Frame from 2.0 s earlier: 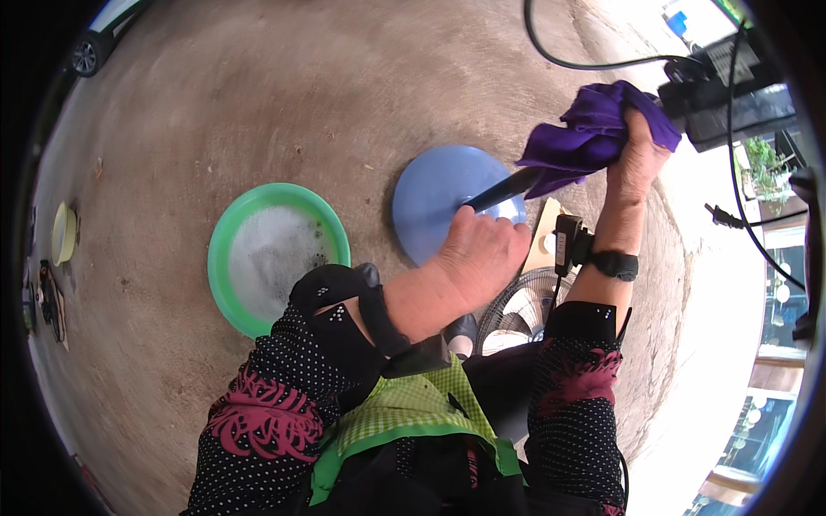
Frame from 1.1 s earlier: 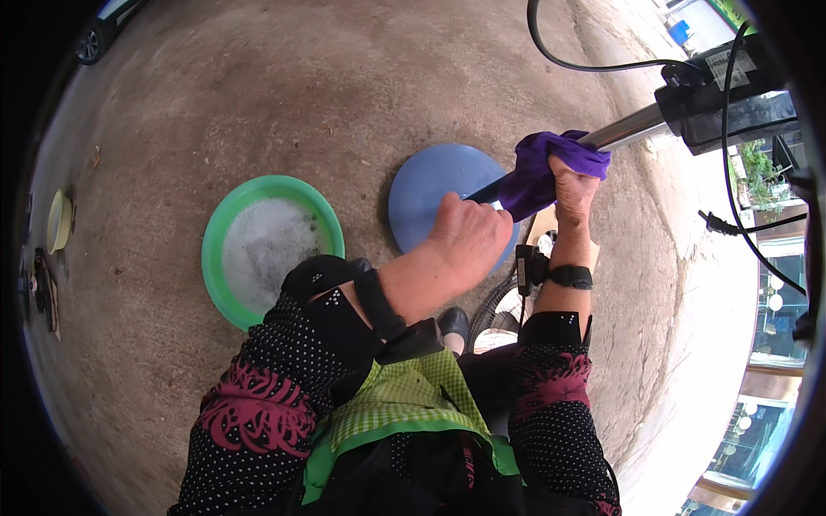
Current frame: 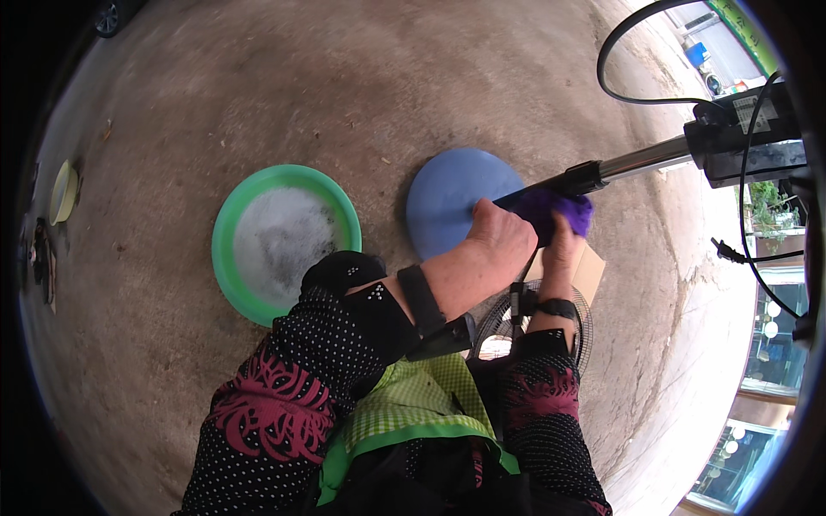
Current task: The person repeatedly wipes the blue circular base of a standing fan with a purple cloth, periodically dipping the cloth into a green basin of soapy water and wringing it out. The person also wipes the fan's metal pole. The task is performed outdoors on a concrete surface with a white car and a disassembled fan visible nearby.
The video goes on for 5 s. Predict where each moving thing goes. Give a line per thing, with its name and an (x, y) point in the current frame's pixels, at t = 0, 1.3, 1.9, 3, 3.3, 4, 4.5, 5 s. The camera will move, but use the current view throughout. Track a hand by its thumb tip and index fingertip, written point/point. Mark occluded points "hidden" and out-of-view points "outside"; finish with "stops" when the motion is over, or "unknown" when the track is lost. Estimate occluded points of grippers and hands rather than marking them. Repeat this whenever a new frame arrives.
purple cloth: (560, 210) (571, 181) (537, 200) (535, 271) (545, 270) (519, 236) (505, 229) (467, 249)
left hand: (504, 250)/(508, 246) (501, 256)/(505, 251) (473, 215)/(466, 202) (531, 249)/(554, 231) (560, 240)/(574, 227) (533, 216)/(544, 202) (507, 208)/(521, 197) (453, 238)/(460, 230)
right hand: (554, 209)/(572, 197) (597, 154)/(604, 156) (550, 172)/(563, 172) (553, 270)/(538, 251) (567, 360)/(566, 333) (662, 420)/(678, 396) (704, 367)/(706, 335) (556, 348)/(562, 325)

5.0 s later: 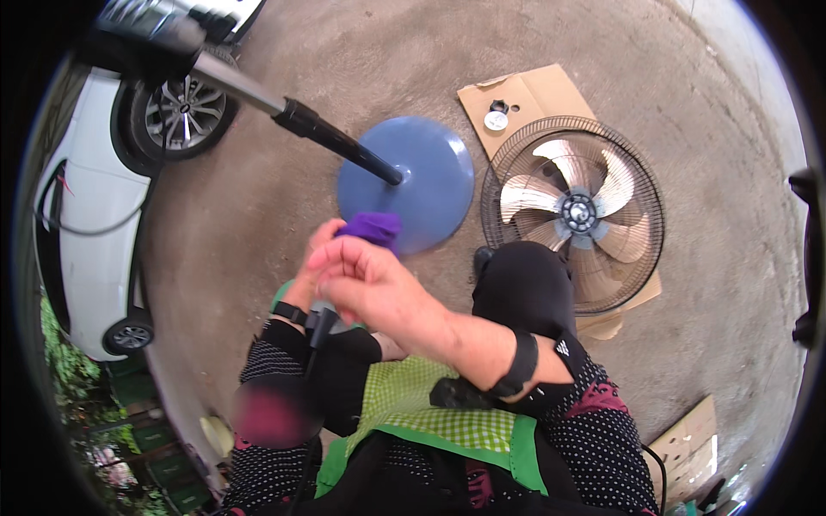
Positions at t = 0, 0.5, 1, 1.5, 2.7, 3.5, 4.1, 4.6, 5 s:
purple cloth: (372, 230) (424, 172) (429, 149) (424, 141) (431, 138) (426, 211) (433, 153) (427, 216) (385, 219)
left hand: (347, 240)/(350, 228) (395, 161)/(394, 151) (419, 123)/(406, 112) (450, 140)/(458, 135) (449, 134)/(451, 128) (436, 236)/(445, 235) (436, 144)/(436, 130) (454, 234)/(456, 237) (397, 244)/(394, 245)
right hand: (318, 290)/(308, 266) (378, 240)/(369, 206) (394, 225)/(390, 202) (378, 230)/(377, 216) (377, 242)/(378, 235) (359, 276)/(362, 264) (361, 264)/(360, 257) (351, 274)/(333, 265) (333, 286)/(331, 279)

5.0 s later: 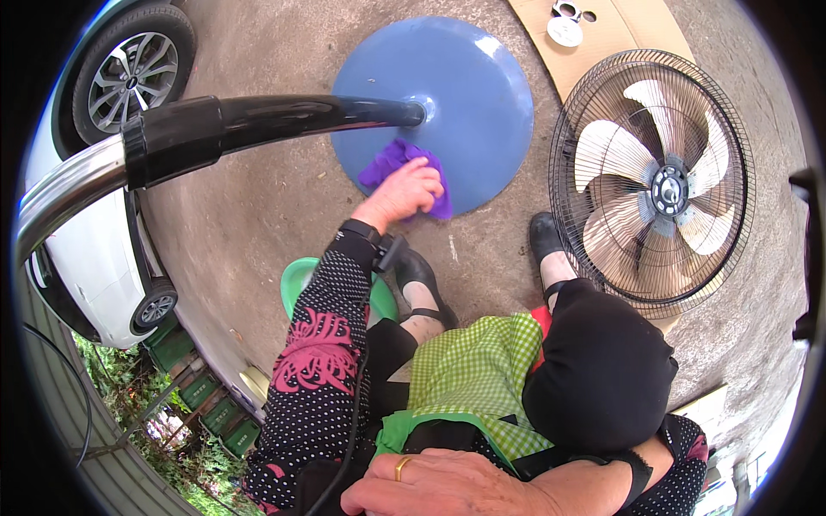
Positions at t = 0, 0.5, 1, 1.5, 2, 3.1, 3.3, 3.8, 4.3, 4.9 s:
purple cloth: (403, 170) (358, 137) (437, 139) (445, 116) (406, 187) (465, 151) (431, 67) (407, 38) (483, 60) (430, 170)
left hand: (423, 204)/(419, 207) (386, 115)/(380, 98) (465, 138)/(473, 111) (455, 118)/(452, 82) (390, 157)/(397, 129) (456, 152)/(449, 112) (410, 61)/(400, 28) (430, 36)/(422, 24) (503, 97)/(527, 82) (437, 196)/(452, 179)
right hand: outside/(371, 512) (365, 496)/(358, 488) (406, 509)/(371, 490) (403, 514)/(370, 496) (406, 515)/(379, 501) outside outside (432, 501)/(422, 490) outside (423, 512)/(409, 502)

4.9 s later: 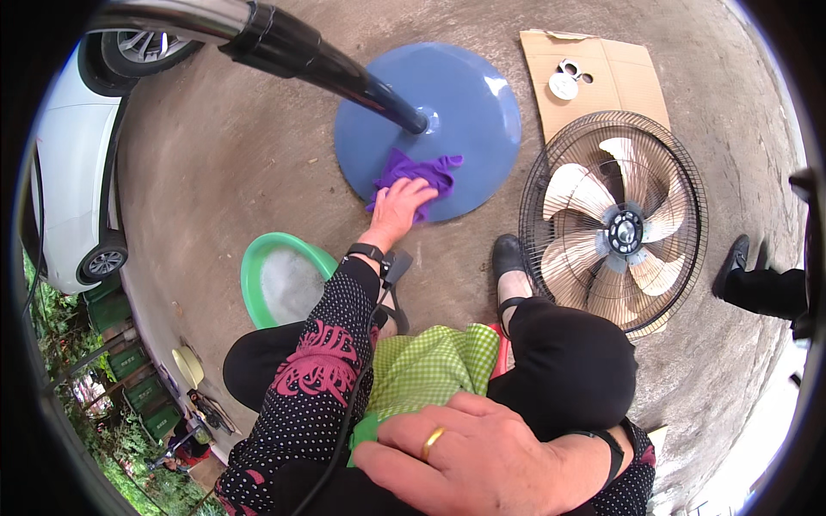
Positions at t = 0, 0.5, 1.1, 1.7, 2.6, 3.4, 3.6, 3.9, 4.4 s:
purple cloth: (416, 178) (353, 138) (367, 175) (403, 160) (380, 96) (435, 84) (435, 71) (463, 85) (436, 185)
left hand: (416, 203)/(433, 191) (357, 115)/(350, 103) (403, 179)/(378, 160) (405, 176)/(417, 155) (394, 126)/(383, 96) (474, 90)/(465, 68) (480, 77)/(474, 58) (503, 112)/(509, 95) (435, 224)/(452, 213)
right hand: (394, 468)/(381, 453) (440, 394)/(417, 359) (428, 404)/(403, 362) (444, 399)/(413, 354) (442, 382)/(416, 325) (467, 384)/(447, 325) (487, 371)/(465, 308) (483, 378)/(456, 310) (446, 394)/(420, 334)

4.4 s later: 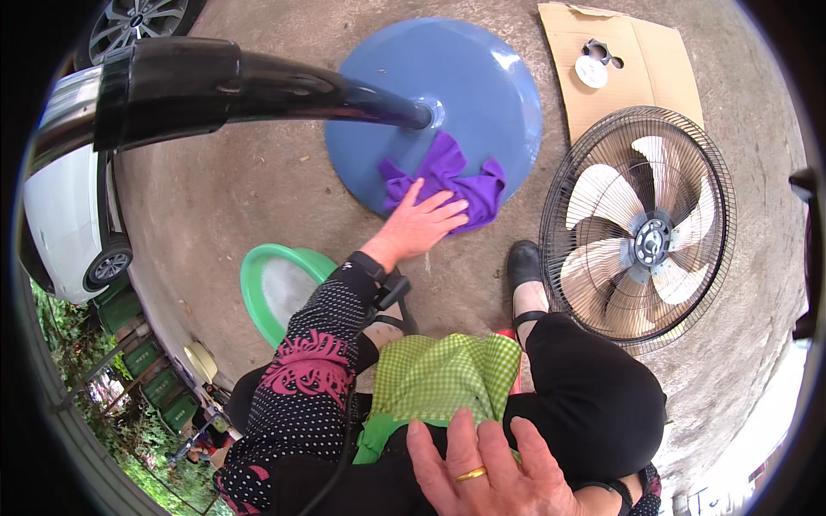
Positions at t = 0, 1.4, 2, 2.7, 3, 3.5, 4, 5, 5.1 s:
purple cloth: (445, 183) (481, 142) (363, 105) (417, 44) (373, 67) (364, 152) (388, 196) (244, 332) (256, 325)
left hand: (445, 227)/(464, 215) (510, 192)/(530, 167) (377, 138)/(384, 120) (423, 24)/(421, 17) (365, 47)/(363, 42) (350, 130)/(331, 125) (363, 169)/(378, 166) (223, 324)/(223, 309) (237, 319)/(236, 304)
right hand: (458, 475)/(431, 423) (458, 485)/(429, 447) (485, 447)/(464, 388) (509, 405)/(499, 334) (495, 420)/(492, 349) (488, 461)/(459, 409) (486, 435)/(464, 405) (343, 429)/(317, 386) (311, 448)/(287, 403)

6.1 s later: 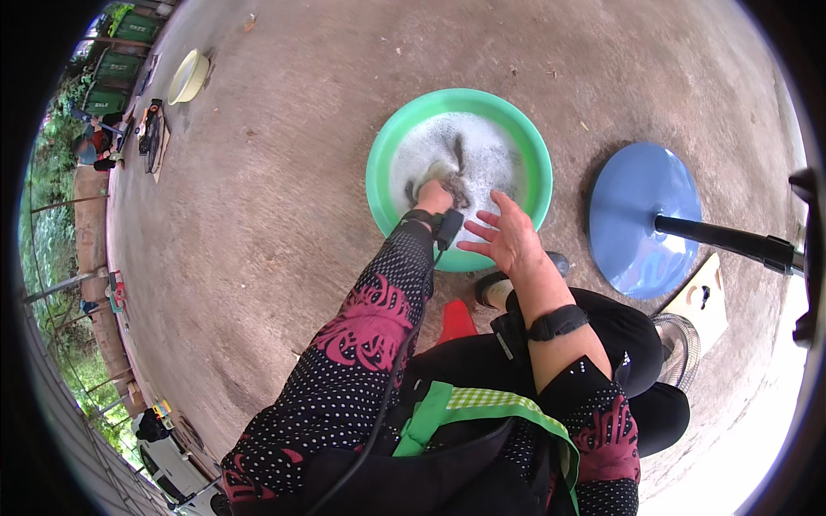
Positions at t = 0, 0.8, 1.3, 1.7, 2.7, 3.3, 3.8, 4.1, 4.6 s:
purple cloth: hidden (499, 199) (501, 193) (468, 188) (454, 178) (475, 175) (483, 188) (491, 200) (501, 190)
left hand: (446, 195)/(448, 190) (508, 218)/(504, 177) (492, 189)/(489, 174) (435, 187)/(434, 186) (409, 177)/(411, 169) (452, 216)/(451, 191) (475, 199)/(484, 169) (476, 219)/(484, 174) (503, 199)/(506, 169)
right hand: (492, 190)/(493, 198) (503, 157)/(474, 173) (511, 176)/(496, 172) (497, 172)/(505, 166) (504, 175)/(498, 151) (498, 167)/(515, 134) (503, 159)/(503, 172) (497, 145)/(479, 158) (502, 164)/(491, 157)

